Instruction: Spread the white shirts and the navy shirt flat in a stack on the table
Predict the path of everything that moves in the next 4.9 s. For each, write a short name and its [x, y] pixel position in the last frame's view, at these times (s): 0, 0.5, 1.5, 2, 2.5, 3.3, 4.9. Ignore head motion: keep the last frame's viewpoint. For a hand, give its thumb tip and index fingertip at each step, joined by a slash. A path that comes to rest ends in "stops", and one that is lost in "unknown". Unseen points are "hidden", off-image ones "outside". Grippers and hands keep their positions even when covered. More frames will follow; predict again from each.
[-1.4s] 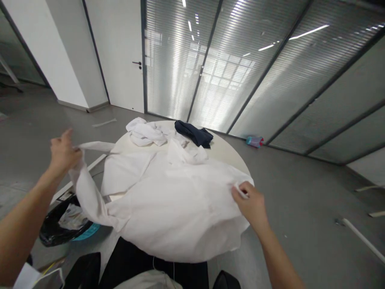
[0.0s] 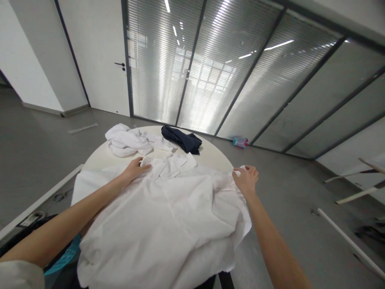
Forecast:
white button-up shirt: [168, 221] [163, 221] [168, 249] outside outside [167, 217] [163, 223]
left hand: [153, 165]/[150, 162] [143, 183]/[144, 179] [57, 176]/[54, 165] unknown
right hand: [235, 172]/[234, 170] [173, 166]/[175, 162] [297, 121]/[284, 114] unknown

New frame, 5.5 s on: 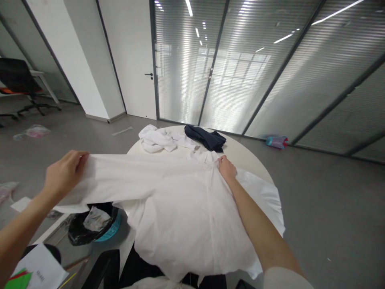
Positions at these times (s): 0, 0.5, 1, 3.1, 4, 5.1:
white button-up shirt: [186, 213] [193, 215] [195, 215] [220, 217] [166, 217] [166, 217]

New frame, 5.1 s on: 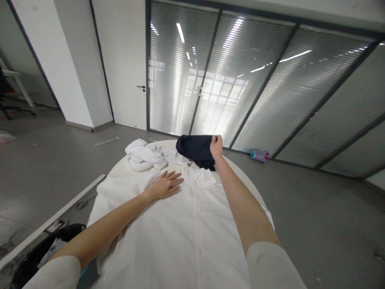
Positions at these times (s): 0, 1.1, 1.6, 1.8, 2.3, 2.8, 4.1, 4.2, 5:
navy shirt: [196, 150] [190, 224] [188, 221] [188, 218] [184, 209] [181, 221] [247, 211] [258, 233] [205, 273]
left hand: [180, 188]/[184, 181] [190, 190]/[190, 183] [190, 183]/[188, 176] [183, 172]/[182, 170] [114, 169]/[113, 175] [150, 230]/[164, 217] unknown
right hand: [215, 136]/[212, 137] [186, 181]/[188, 172] [197, 181]/[188, 181] [208, 172]/[202, 166] [194, 163]/[192, 161] [184, 169]/[185, 169] outside outside unknown

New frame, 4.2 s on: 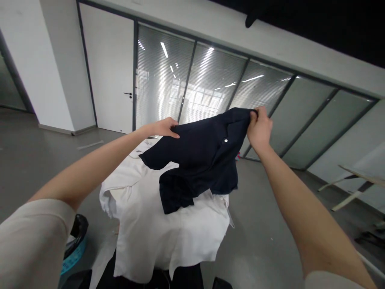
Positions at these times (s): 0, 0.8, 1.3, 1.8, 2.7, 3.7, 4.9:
navy shirt: [202, 159] [175, 182] [160, 196] [168, 194] [170, 193] [177, 195] [154, 227]

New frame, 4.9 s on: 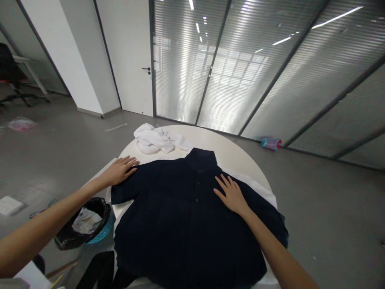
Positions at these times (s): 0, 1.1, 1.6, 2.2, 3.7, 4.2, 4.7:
white button-up shirt: [156, 139] [193, 181] [194, 226] [194, 221] [193, 183] hidden [188, 288]
left hand: [136, 169]/[139, 163] [190, 234]/[202, 215] [171, 207]/[179, 192] [182, 188]/[186, 187] [153, 130]/[150, 136] unknown
right hand: [214, 189]/[215, 177] [224, 179]/[208, 172] [219, 203]/[211, 195] [220, 222]/[225, 205] [258, 135]/[242, 129] unknown

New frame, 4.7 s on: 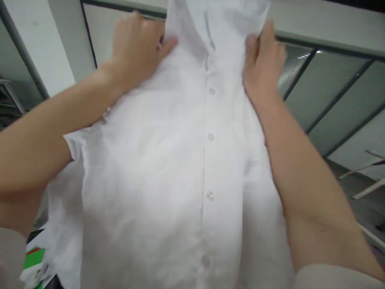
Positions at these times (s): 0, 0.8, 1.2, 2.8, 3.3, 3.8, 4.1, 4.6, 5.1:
white button-up shirt: [180, 169] [178, 187] [176, 189] [180, 185] [183, 186] [184, 184] [184, 183] [186, 183] [187, 185]
left hand: [175, 44]/[157, 50] [174, 149]/[172, 151] [177, 150]/[175, 151] [190, 151]/[192, 151] [192, 153]/[191, 151] [188, 147]/[187, 148] [188, 148]/[188, 148] [189, 148]/[188, 148] [212, 161]/[213, 162]
right hand: [246, 44]/[243, 40] [197, 149]/[198, 151] [196, 150]/[197, 152] [208, 157]/[207, 159] [210, 160]/[211, 164] [215, 168]/[215, 163] [215, 173]/[210, 172] [245, 159]/[249, 161] [237, 192]/[236, 191]

